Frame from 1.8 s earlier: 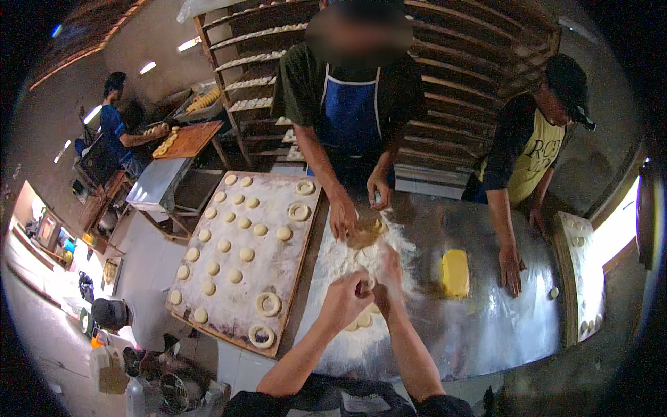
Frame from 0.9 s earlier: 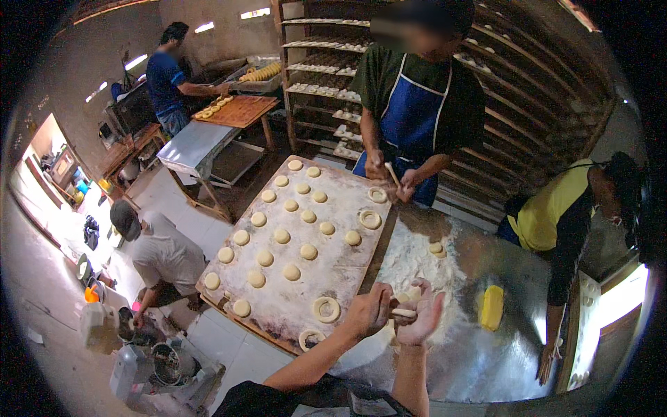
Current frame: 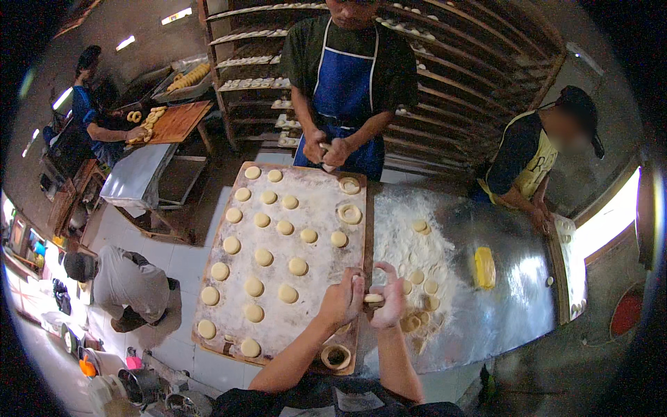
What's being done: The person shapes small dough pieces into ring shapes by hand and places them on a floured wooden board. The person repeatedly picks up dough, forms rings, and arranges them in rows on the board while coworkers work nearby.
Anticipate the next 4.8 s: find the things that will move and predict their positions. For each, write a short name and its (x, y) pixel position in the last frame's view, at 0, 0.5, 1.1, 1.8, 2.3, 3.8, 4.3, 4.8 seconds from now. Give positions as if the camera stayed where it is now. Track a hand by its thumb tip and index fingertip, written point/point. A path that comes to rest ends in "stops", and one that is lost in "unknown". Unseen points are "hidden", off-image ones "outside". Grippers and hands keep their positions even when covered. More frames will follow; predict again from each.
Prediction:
dough piece shaped into a ring: (373, 298) (348, 286) stops
dough piece shaped into a ring: hidden hidden hidden hidden (465, 290) (334, 326) (310, 327) (304, 319)
left hand: (363, 280)/(359, 272) (338, 261)/(321, 241) (279, 294)/(272, 288) (428, 266)/(430, 259) (460, 295)/(451, 288) (325, 307)/(323, 303) (306, 293)/(290, 280) (293, 315)/(279, 295)
right hand: (395, 278)/(373, 259) (357, 269)/(379, 252) (290, 268)/(299, 256) (439, 282)/(438, 268) (449, 294)/(455, 277) (331, 316)/(325, 289) (316, 285)/(334, 263) (353, 310)/(360, 290)

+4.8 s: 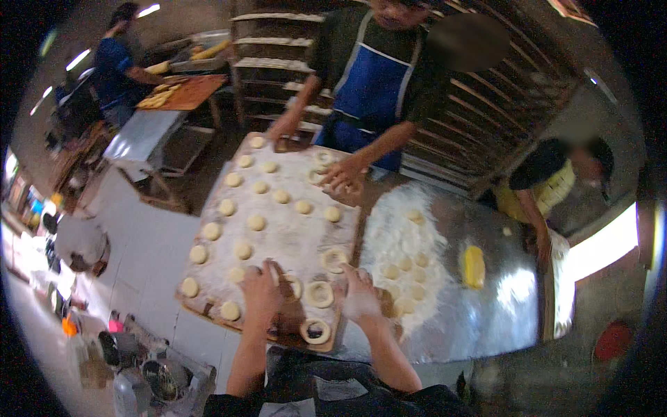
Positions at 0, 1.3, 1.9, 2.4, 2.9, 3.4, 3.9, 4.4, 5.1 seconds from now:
dough piece shaped into a ring: hidden (411, 297) (372, 307) (321, 314) (283, 320) stops
round dough piece: (237, 274) (237, 274) (237, 274) (237, 274) (237, 274) (237, 274) (238, 279) (427, 282) hidden
round dough piece: (230, 311) (230, 311) (230, 311) (230, 311) (230, 311) (230, 311) (218, 309) (393, 272) hidden
left hand: (278, 285)/(267, 263) (415, 302)/(413, 279) (357, 297)/(357, 292) (311, 302)/(311, 295) (262, 290)/(242, 282) (276, 314)/(259, 291) (238, 310)/(229, 300) (388, 287)/(394, 277) (421, 298)/(422, 281)
right hand: (338, 287)/(347, 268) (430, 290)/(416, 273) (375, 304)/(361, 279) (320, 314)/(317, 281) (298, 286)/(325, 258) (287, 313)/(295, 283) (238, 283)/(236, 269) (425, 282)/(431, 275) (419, 277)/(434, 258)

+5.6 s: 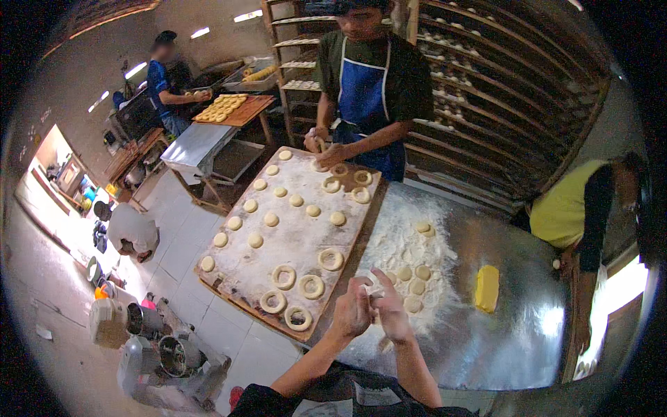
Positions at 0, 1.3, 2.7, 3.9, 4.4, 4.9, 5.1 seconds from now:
dough piece shaped into a ring: (375, 293) (304, 241) (302, 253) stops
dough piece shaped into a ring: hidden hidden (401, 287) (297, 293) (267, 287) (246, 289) (246, 289)
left hand: (369, 291)/(367, 283) (309, 224)/(302, 217) (398, 297)/(397, 284) (293, 285)/(293, 280) (252, 273)/(254, 270) (237, 269)/(220, 260) (242, 280)/(228, 266)
right hand: (379, 296)/(374, 274) (317, 228)/(344, 223) (403, 280)/(421, 261) (288, 291)/(290, 273) (266, 273)/(269, 259) (261, 262)/(281, 232) (290, 285)/(302, 260)

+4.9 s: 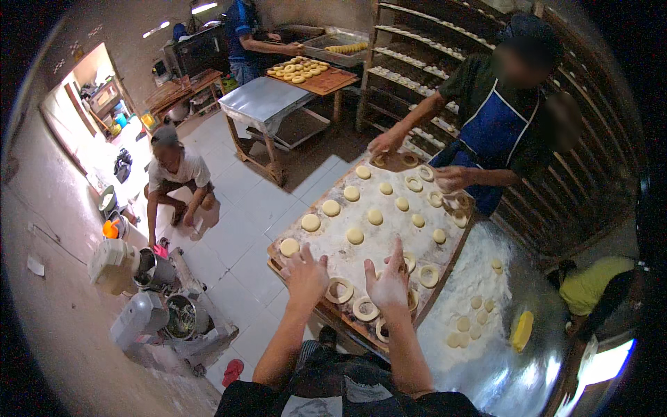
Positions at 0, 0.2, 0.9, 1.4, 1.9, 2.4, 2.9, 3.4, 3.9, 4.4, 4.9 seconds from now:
dough piece shaped into a ring: hidden hidden (461, 337) (480, 331) (452, 317) (402, 291) (377, 259) (353, 264) (357, 266) stops
dough piece shaped into a ring: hidden hidden hidden hidden hidden hidden hidden hidden hidden (461, 339) (480, 339)
left hand: (323, 261)/(302, 245) (329, 275)/(314, 255) (455, 339)/(452, 332) (458, 329)/(475, 311) (437, 306)/(431, 294) (391, 271)/(390, 265) (374, 247)/(369, 242) (345, 266)/(343, 236) (385, 275)/(384, 247) (454, 344)/(449, 334) (466, 335)/(476, 320)
right hand: (367, 264)/(398, 239) (388, 294)/(405, 271) (455, 340)/(462, 331) (476, 333)/(473, 316) (463, 323)/(448, 300) (399, 281)/(404, 254) (376, 245)/(381, 235) (357, 262)/(374, 236) (463, 335)/(465, 335) (456, 345)/(462, 336) (469, 334)/(478, 315)

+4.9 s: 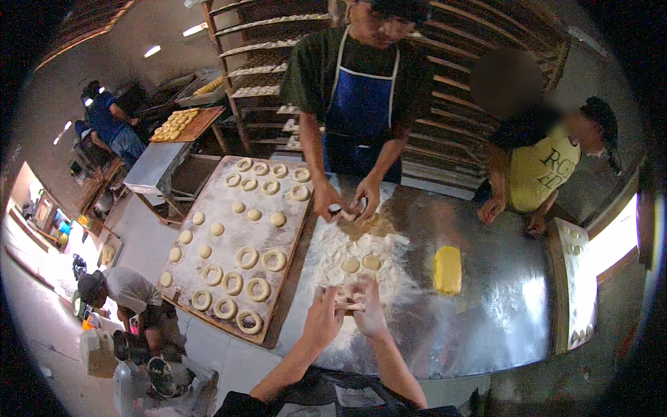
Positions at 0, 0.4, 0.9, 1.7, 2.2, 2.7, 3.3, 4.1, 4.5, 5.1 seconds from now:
dough piece shaped into a ring: (351, 305) (318, 303) (258, 283) (231, 239) (227, 250) stops
dough piece shaped into a ring: hidden hidden hidden hidden hidden hidden (359, 307) (353, 303) (327, 301) (232, 273)
round dough piece: (217, 228) (217, 228) (217, 228) (217, 228) (217, 228) (228, 237) hidden hidden hidden hidden
round dough piece: (204, 251) (204, 251) (204, 251) (204, 251) (211, 250) (218, 248) hidden hidden hidden hidden
left hand: (341, 306)/(340, 287) (312, 297)/(313, 290) (250, 269)/(250, 264) (231, 228)/(230, 224) (224, 250)/(219, 234) (224, 254)/(220, 245) (348, 312)/(350, 301) (347, 297)/(350, 281) (311, 287)/(308, 279) (227, 263)/(227, 255)
right hand: (348, 302)/(356, 278) (320, 296)/(322, 276) (262, 264)/(259, 250) (227, 227)/(247, 216) (235, 247)/(242, 220) (229, 243)/(236, 230) (366, 314)/(372, 310) (376, 284)/(368, 279) (336, 277)/(323, 266) (229, 264)/(232, 240)

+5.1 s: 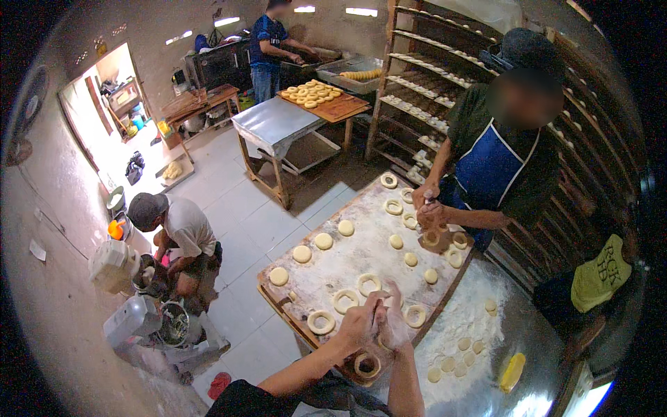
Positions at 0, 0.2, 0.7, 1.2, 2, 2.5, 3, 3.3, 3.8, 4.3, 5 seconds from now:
dough piece shaped into a ring: (379, 316) (372, 295) (328, 281) stops
dough piece shaped into a ring: hidden hidden hidden hidden (420, 368) (448, 378) (447, 381) (414, 359) (344, 313) (308, 296) (308, 296)
left hand: (384, 307)/(386, 297) (362, 291)/(365, 282) (331, 256)/(317, 237) (317, 277)/(313, 251) (423, 372)/(418, 364) (443, 379)/(454, 368) (441, 369)/(439, 363) (406, 351)/(405, 342) (337, 300)/(339, 295) (302, 269)/(286, 257) (343, 304)/(355, 292)
right hand: (383, 307)/(395, 283) (366, 291)/(374, 269) (354, 251)/(376, 239) (331, 274)/(342, 249) (421, 370)/(431, 366) (450, 373)/(469, 359) (482, 368)/(461, 353) (416, 355)/(415, 336) (344, 310)/(350, 285) (331, 272)/(359, 255) (436, 359)/(441, 355)

